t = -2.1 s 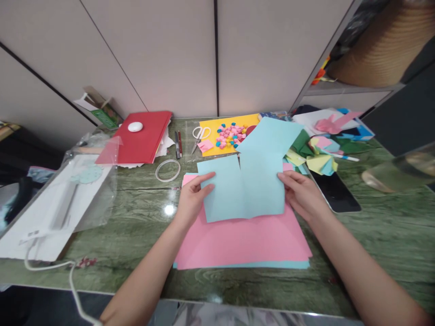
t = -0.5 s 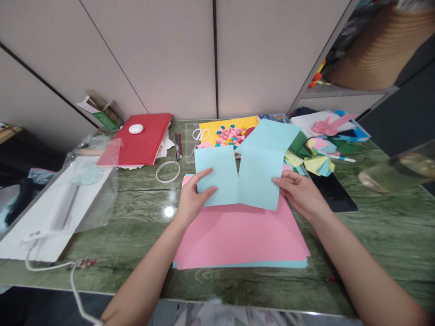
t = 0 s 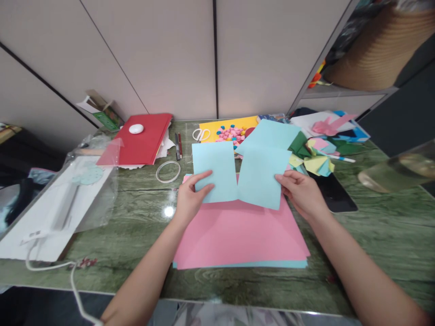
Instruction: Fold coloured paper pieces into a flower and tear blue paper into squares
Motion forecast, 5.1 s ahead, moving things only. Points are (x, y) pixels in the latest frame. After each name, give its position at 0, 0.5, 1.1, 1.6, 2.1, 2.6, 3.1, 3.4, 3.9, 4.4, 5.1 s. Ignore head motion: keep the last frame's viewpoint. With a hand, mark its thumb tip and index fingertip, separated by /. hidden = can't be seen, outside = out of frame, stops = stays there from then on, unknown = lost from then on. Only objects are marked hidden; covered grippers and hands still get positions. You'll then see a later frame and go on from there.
small light blue paper square: (215, 172) (216, 172) (214, 169) (219, 174) (232, 187) (191, 166) (192, 170) stops
small light blue paper square: (262, 177) (260, 175) (261, 171) (264, 170) (253, 195) hidden hidden hidden hidden hidden hidden
larger light blue paper sheet: (271, 134) (271, 134) (271, 134) (271, 134) (271, 134) (275, 137) (235, 225) (244, 223) (254, 197) (259, 267) (252, 225)
left hand: (213, 185)/(211, 172) (216, 188)/(212, 171) (214, 187)/(210, 168) (216, 189)/(207, 164) (226, 199)/(223, 178) (187, 174)/(177, 157) (206, 176)/(230, 187) (233, 210)/(239, 198) (237, 217)/(241, 204) (253, 240)/(251, 204) (243, 212)/(235, 194)
right hand: (277, 177)/(280, 180) (269, 185)/(266, 171) (273, 180)/(269, 177) (275, 179)/(272, 179) (254, 190)/(247, 191) (276, 176)/(274, 163) (254, 248)/(257, 256) (276, 229)/(271, 218) (274, 182)/(276, 183) (252, 215)/(250, 210) (260, 195)/(264, 196)

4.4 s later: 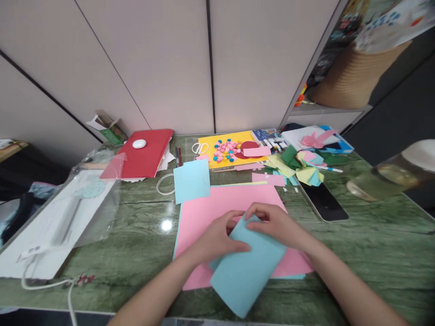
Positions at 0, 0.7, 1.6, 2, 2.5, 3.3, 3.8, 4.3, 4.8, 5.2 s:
larger light blue paper sheet: (247, 264) (244, 231) (250, 226) (250, 225) (249, 225) (249, 225) (257, 211) (250, 221) (244, 225) (244, 226)
left hand: (250, 249)/(247, 215) (240, 222)/(232, 205) (237, 223)/(240, 216) (237, 225)/(240, 216) (237, 226)/(240, 217) (237, 226)/(240, 216) (235, 228)/(238, 218) (235, 227)/(238, 217) stops
right hand: (248, 225)/(246, 220) (254, 205)/(259, 206) (255, 208)/(260, 209) (256, 208)/(260, 209) (257, 211)/(261, 210) (267, 205)/(268, 204) (270, 207)/(271, 208) (267, 203)/(267, 204) (267, 204)/(268, 205) (268, 205)/(270, 206)

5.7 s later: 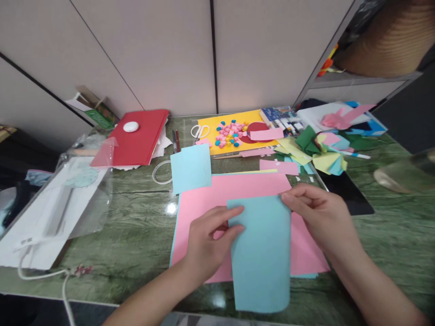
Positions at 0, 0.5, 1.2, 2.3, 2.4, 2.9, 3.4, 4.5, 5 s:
larger light blue paper sheet: (261, 254) (259, 249) (257, 240) (256, 229) (260, 233) (259, 232) (255, 226) (252, 217) (251, 214)
left hand: (241, 228)/(244, 211) (239, 223)/(241, 207) (234, 217)/(235, 200) (239, 225)/(237, 194) (242, 229)/(240, 197) (244, 229)/(240, 195) (242, 225)/(238, 191) (238, 221)/(233, 189) (238, 222)/(237, 192)
right hand: (281, 196)/(282, 201) (277, 199)/(284, 207) (273, 197)/(275, 204) (278, 196)/(281, 202) (280, 196)/(285, 202) (279, 192)/(284, 202) (272, 193)/(278, 203) (268, 198)/(274, 205) (269, 197)/(273, 204)

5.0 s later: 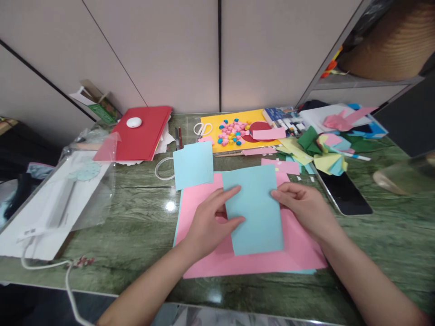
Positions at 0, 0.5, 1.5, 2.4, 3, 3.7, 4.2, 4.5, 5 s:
larger light blue paper sheet: (254, 210) (253, 207) (250, 200) (250, 196) (248, 191) (249, 188) (247, 185) stops
left hand: (241, 218)/(240, 189) (243, 220)/(235, 182) (242, 221)/(238, 186) (237, 217)/(239, 189) (240, 220)/(237, 185) (240, 221)/(240, 186) (240, 220)/(236, 183) stops

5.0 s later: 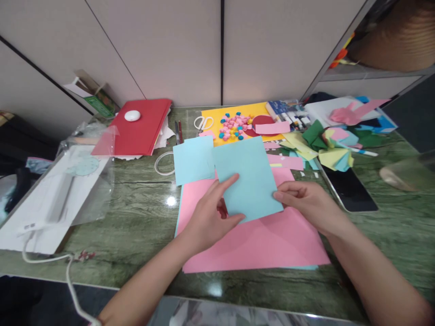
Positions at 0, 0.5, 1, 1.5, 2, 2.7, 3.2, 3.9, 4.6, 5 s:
larger light blue paper sheet: (247, 179) (247, 180) (247, 179) (246, 182) (254, 194) (254, 201) (247, 201) (257, 241) (250, 235) (244, 222)
left hand: (240, 215)/(235, 177) (240, 214)/(234, 176) (240, 215)/(233, 175) (242, 218)/(236, 176) (247, 219)/(244, 182) (245, 215)/(244, 184) (245, 215)/(243, 182) (245, 210)/(240, 215) (239, 205)/(238, 209) (231, 194)/(229, 197)
right hand: (274, 196)/(277, 203) (274, 198)/(274, 204) (275, 198)/(274, 204) (274, 194)/(269, 196) (274, 195)/(284, 203) (271, 188)/(280, 197) (266, 194)/(271, 202) (258, 212)/(255, 215) (276, 212)/(284, 217) (273, 196)/(268, 193)

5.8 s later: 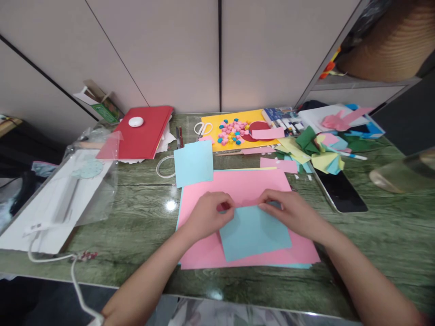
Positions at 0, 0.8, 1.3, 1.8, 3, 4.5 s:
larger light blue paper sheet: (254, 232) (257, 231) (249, 224) (251, 219) (268, 201) (251, 224)
left hand: (232, 211)/(236, 214) (241, 207)/(241, 210) (235, 203)/(235, 207) (232, 199)/(230, 204) (212, 186)/(214, 190) (233, 203)/(233, 206)
right hand: (262, 205)/(260, 210) (259, 203)/(255, 203) (267, 204)/(267, 209) (269, 195)/(265, 192) (284, 189)/(284, 194) (268, 198)/(263, 197)

